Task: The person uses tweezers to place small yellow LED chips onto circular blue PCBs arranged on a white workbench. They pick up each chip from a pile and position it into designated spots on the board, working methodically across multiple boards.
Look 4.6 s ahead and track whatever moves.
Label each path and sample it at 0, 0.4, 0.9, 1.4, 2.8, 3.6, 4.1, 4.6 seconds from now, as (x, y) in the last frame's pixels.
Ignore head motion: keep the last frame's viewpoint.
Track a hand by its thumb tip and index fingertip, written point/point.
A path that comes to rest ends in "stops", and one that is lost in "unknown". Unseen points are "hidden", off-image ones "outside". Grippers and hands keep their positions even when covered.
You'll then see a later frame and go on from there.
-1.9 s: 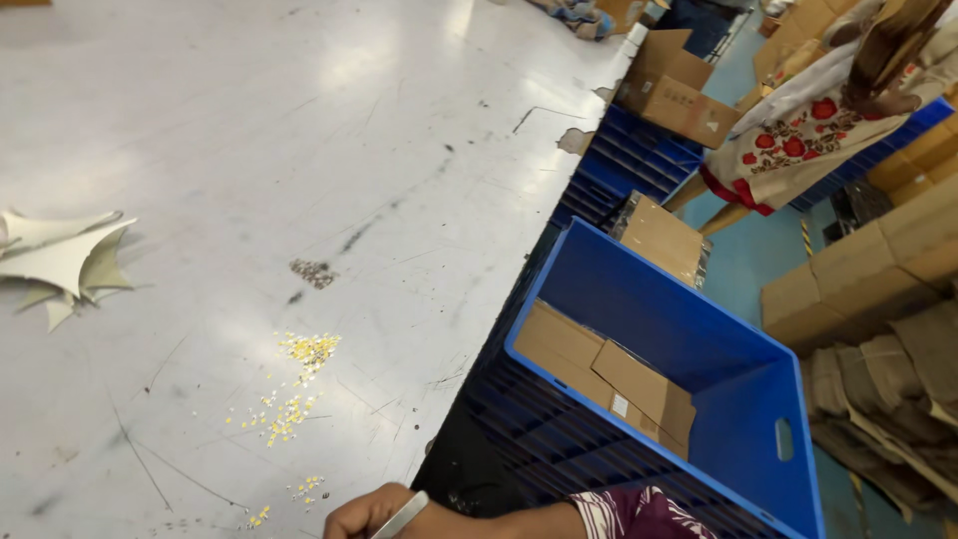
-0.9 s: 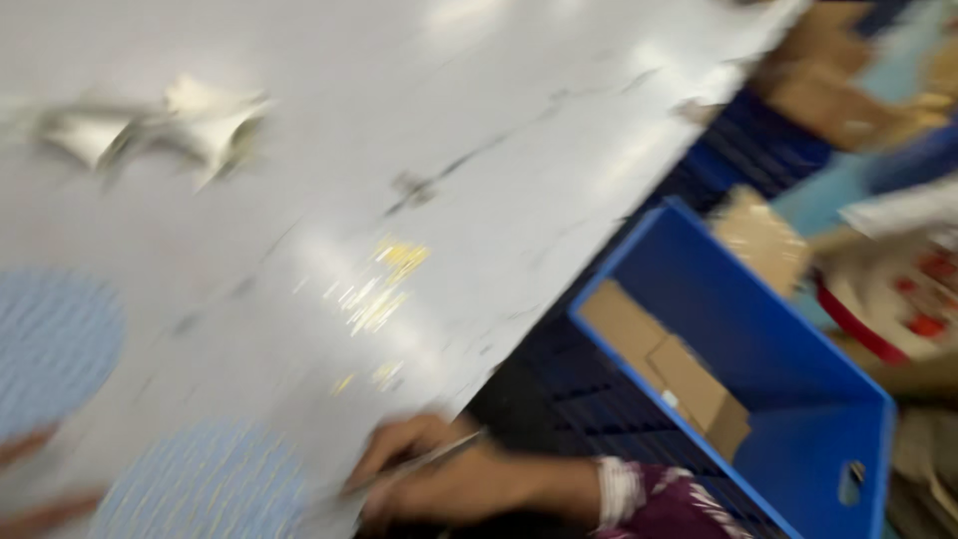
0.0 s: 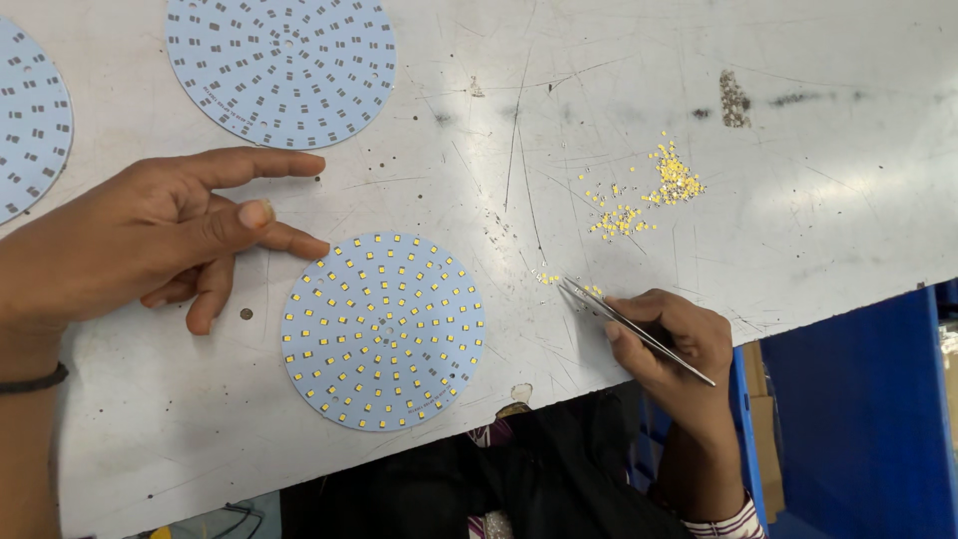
metal tweezers: (641, 332) (644, 346) (514, 436) (590, 410) (512, 416) (629, 341) (609, 340) (613, 339)
left hand: (288, 209)/(309, 174) (273, 215)/(320, 166) (273, 225)/(315, 166) (280, 210)/(317, 165) (260, 223)/(306, 171) (281, 208)/(304, 175) (288, 218)/(307, 174) (287, 220)/(306, 176)
right hand: (606, 322)/(615, 306) (601, 335)/(608, 323) (482, 414)/(503, 407) (555, 367)/(566, 359) (481, 396)/(502, 391) (604, 319)/(608, 311) (579, 323)/(593, 312) (581, 320)/(591, 309)

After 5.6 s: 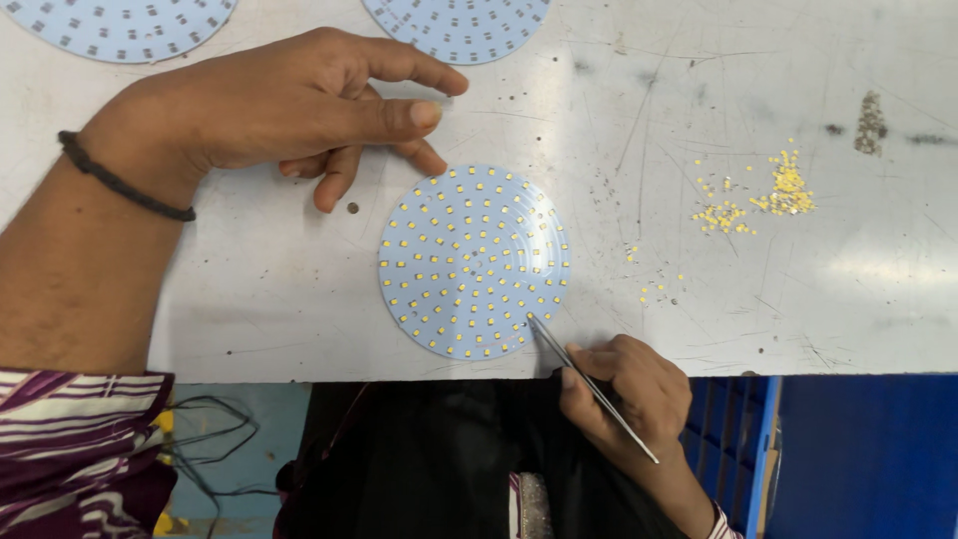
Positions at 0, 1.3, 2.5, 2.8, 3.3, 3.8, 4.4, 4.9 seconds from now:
metal tweezers: (594, 389) (688, 369) (664, 392) (659, 388) (590, 404) (728, 379) (705, 274) (647, 249)
round blue PCB with yellow LEDs: (474, 264) (474, 264) (474, 264) (474, 264) (474, 264) (474, 264) (483, 249) (439, 248)
small yellow LED chip: hidden (629, 292) (602, 312) (599, 312) (532, 327) hidden hidden hidden
left hand: (427, 120)/(449, 89) (414, 118)/(432, 88) (416, 119)/(437, 90) (419, 120)/(442, 87) (420, 115)/(441, 82) (387, 81)/(399, 39) (351, 190)/(355, 135) (340, 195)/(373, 187)
right hand: (561, 362)/(585, 361) (657, 341)/(676, 351) (632, 363)/(655, 369) (630, 362)/(651, 366) (563, 375)/(586, 380) (698, 356)/(694, 357) (710, 266)/(699, 292) (652, 252)/(646, 274)

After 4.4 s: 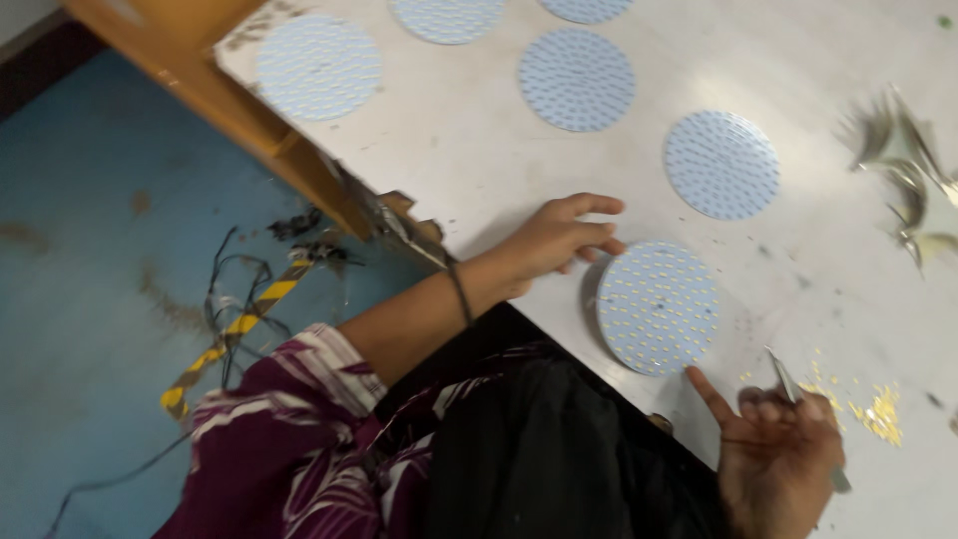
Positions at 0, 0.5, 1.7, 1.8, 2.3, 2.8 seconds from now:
metal tweezers: (802, 410) (768, 369) (648, 304) stops
round blue PCB with yellow LEDs: (657, 307) (628, 291) (404, 101) (401, 101) (427, 114) (498, 123)
left hand: (606, 231)/(616, 211) (592, 232)/(601, 242) (351, 110)/(354, 102) (346, 117)/(347, 107) (363, 123)/(367, 120) (426, 158)/(431, 127)
right hand: (809, 406)/(794, 418) (771, 371)/(761, 382) (551, 360)/(562, 308) (557, 361)/(563, 304) (574, 347)/(565, 290) (574, 349)/(605, 311)

